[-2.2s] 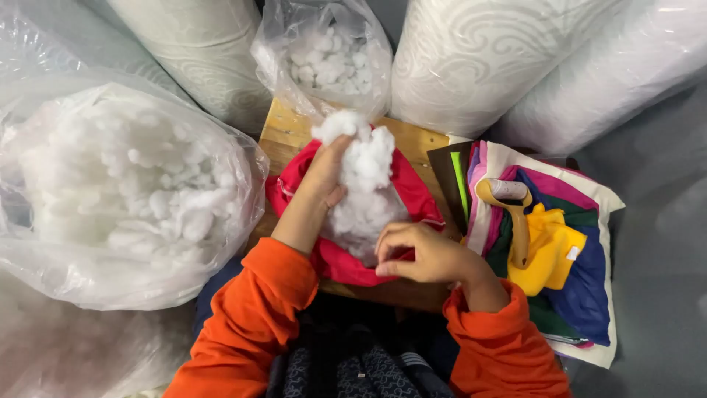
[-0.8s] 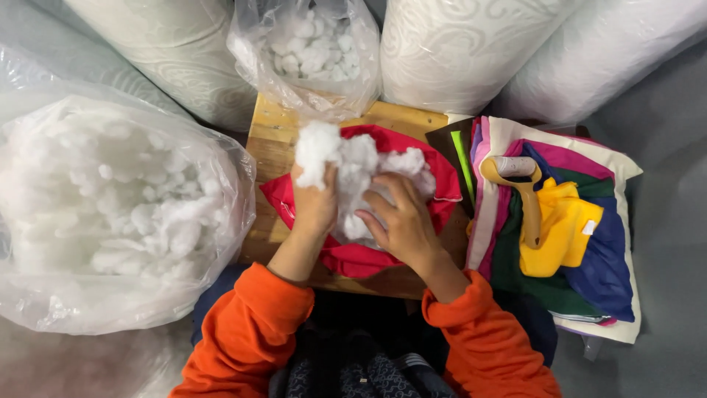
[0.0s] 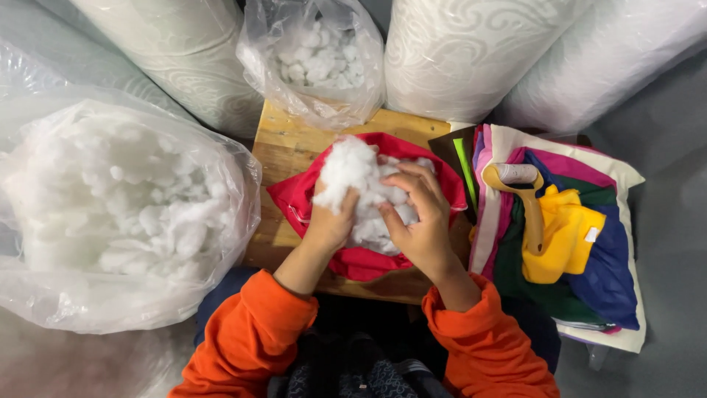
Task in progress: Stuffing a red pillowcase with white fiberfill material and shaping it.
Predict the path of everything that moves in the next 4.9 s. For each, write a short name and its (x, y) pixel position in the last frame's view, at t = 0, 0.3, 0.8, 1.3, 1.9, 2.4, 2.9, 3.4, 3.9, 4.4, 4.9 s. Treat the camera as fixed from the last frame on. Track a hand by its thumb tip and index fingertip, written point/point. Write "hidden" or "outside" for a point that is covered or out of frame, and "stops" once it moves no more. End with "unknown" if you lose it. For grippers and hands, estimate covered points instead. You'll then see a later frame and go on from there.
red pillowcase: (367, 206) (367, 206) (367, 206) (367, 206) (367, 206) (367, 206) (367, 206) (359, 203) (376, 204) (380, 195) (381, 203)
large clump of white fiberfill: (356, 177) (304, 157) (387, 198) (323, 167) (342, 145) (301, 145) (331, 153) (331, 147) (326, 142) (360, 151) (371, 174)
left hand: (366, 182)/(342, 156) (310, 155)/(324, 132) (400, 230)/(400, 205) (360, 176)/(355, 158) (346, 162)/(354, 153) (299, 153)/(308, 146) (338, 159)/(329, 145) (338, 153)/(328, 141) (341, 150)/(319, 135) (368, 158)/(356, 146) (368, 189)/(380, 177)
right hand: (380, 199)/(385, 183) (425, 183)/(427, 172) (423, 195)/(425, 189) (370, 213)/(377, 186) (351, 217)/(376, 148) (399, 193)/(403, 171) (411, 212)/(422, 202) (376, 248)/(360, 239) (390, 217)/(383, 191) (394, 213)/(403, 159) (390, 203)/(409, 155)

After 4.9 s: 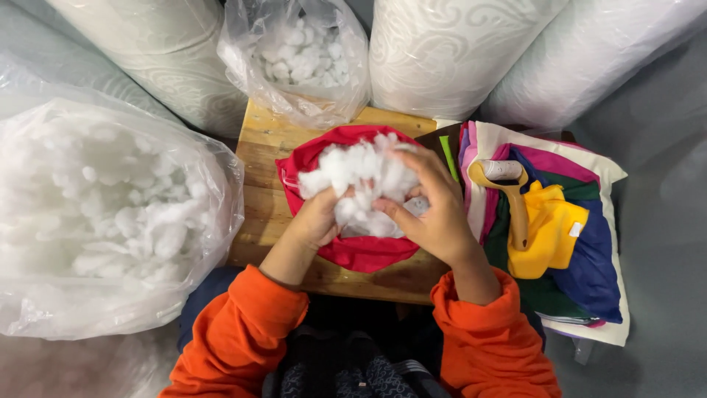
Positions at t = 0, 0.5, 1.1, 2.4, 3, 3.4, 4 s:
large clump of white fiberfill: (356, 172) (290, 149) (363, 197) (331, 161) (343, 168) (313, 162) (330, 162)
left hand: (354, 188)/(366, 176) (302, 146)/(317, 138) (380, 201)/(393, 170) (341, 173)/(333, 161) (372, 167)/(353, 134) (310, 146)/(318, 146) (331, 153)/(351, 125)
right hand: (374, 202)/(392, 153) (387, 178)/(381, 162) (364, 209)/(358, 178) (416, 175)/(412, 172) (384, 192)/(392, 163) (435, 172)/(424, 168) (399, 185)/(391, 150)

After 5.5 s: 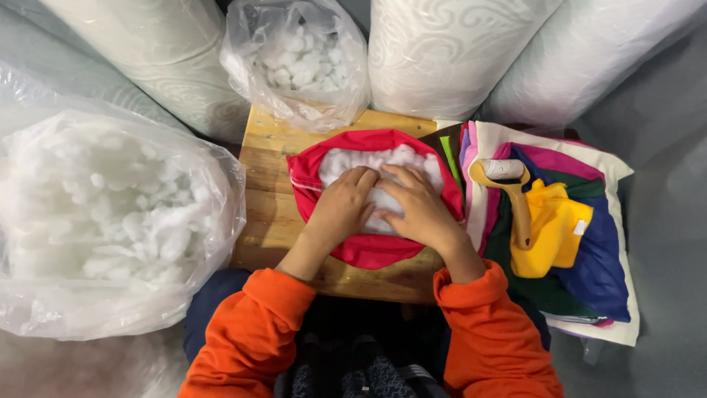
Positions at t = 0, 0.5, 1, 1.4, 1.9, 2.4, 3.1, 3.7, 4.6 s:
red pillowcase: (373, 199) (376, 198) (378, 191) (379, 181) (372, 193) (374, 216) (363, 212) (360, 214) (370, 177)
left hand: (371, 209)/(376, 183) (330, 163)/(291, 140) (293, 155)/(284, 123) (274, 158)/(294, 142) (301, 179)/(311, 158) (338, 186)/(350, 182) (351, 224)/(360, 189) (299, 194)/(271, 154) (260, 127)/(249, 119)
right hand: (380, 216)/(376, 189) (438, 219)/(451, 205) (466, 162)/(475, 159) (492, 149)/(500, 149) (470, 154)/(486, 141) (407, 244)/(400, 234) (397, 246)/(388, 195) (430, 235)/(444, 231) (487, 161)/(494, 149)

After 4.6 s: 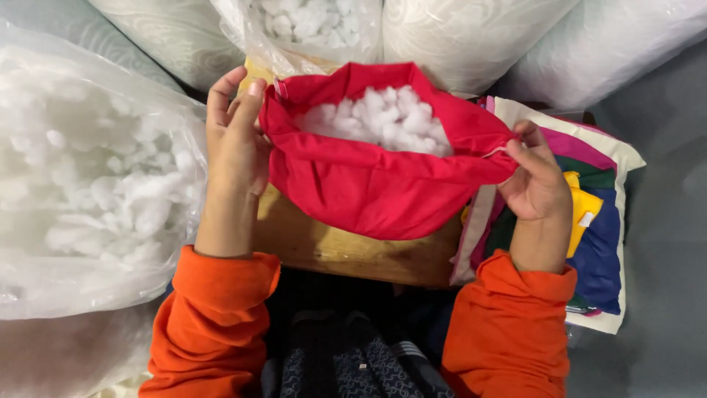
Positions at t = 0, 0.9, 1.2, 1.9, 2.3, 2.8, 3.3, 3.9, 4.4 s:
red pillowcase: (381, 155) (393, 142) (390, 157) (366, 191) (365, 188) (363, 181) stops
left hand: (257, 86)/(244, 74) (259, 106)/(290, 100) (265, 145)/(279, 103) (300, 192)/(297, 138) (324, 171)/(336, 137) (349, 168)/(367, 132) (361, 178)/(375, 155) (324, 150)/(330, 141) (324, 156)/(322, 148)
right hand: (510, 145)/(519, 132) (525, 164)/(511, 150) (546, 181)/(537, 161) (413, 187)/(407, 184) (395, 232)/(390, 161) (377, 200)/(375, 175) (392, 190)/(385, 187) (408, 168)/(403, 148) (365, 164)/(356, 147)

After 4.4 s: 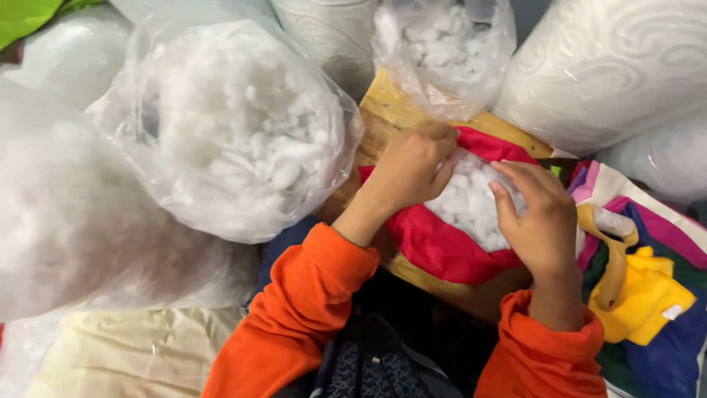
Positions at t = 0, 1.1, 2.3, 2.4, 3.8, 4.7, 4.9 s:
small tuft of white fiberfill: hidden (337, 129) (513, 173) (505, 170) (510, 188) (507, 163) (608, 189)
left hand: (454, 165)/(452, 158) (358, 145)/(340, 71) (513, 180)/(532, 160) (506, 178)/(507, 147) (515, 191)/(526, 177) (463, 128)/(458, 121) (432, 98)/(427, 92)
right hand: (492, 183)/(492, 166) (336, 135)/(338, 133) (504, 187)/(523, 151) (518, 180)/(525, 163) (509, 196)/(528, 182) (536, 196)/(547, 188) (603, 187)/(619, 186)

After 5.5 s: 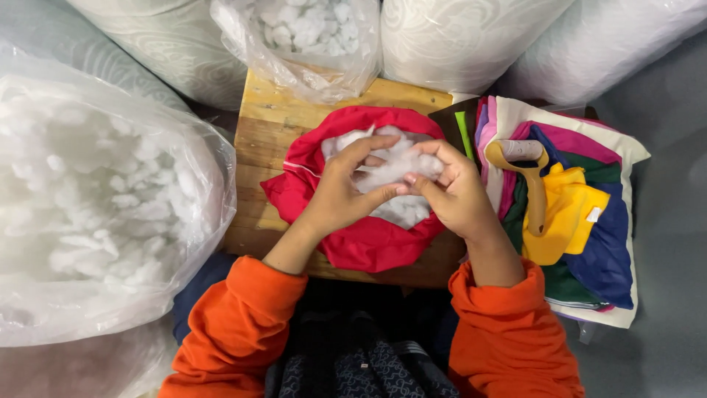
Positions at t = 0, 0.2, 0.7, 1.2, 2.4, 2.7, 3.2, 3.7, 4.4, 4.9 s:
small tuft of white fiberfill: (400, 167) (397, 173) (413, 148) hidden hidden hidden hidden hidden hidden hidden
left hand: (409, 188)/(399, 136) (385, 179)/(389, 169) (351, 163)/(358, 149) (371, 206)/(385, 194) (366, 204)/(374, 149) (359, 183)/(367, 143) (346, 161)/(352, 153) (374, 187)/(376, 159) (370, 210)/(382, 176) (358, 191)/(362, 184)
right hand: (412, 175)/(413, 151) (407, 179)/(400, 162) (496, 141)/(492, 127) (406, 188)/(389, 171) (394, 202)/(382, 181) (407, 209)/(400, 188) (395, 177)/(401, 173) (399, 176)/(395, 161) (371, 215)/(376, 198) (424, 185)/(417, 161)

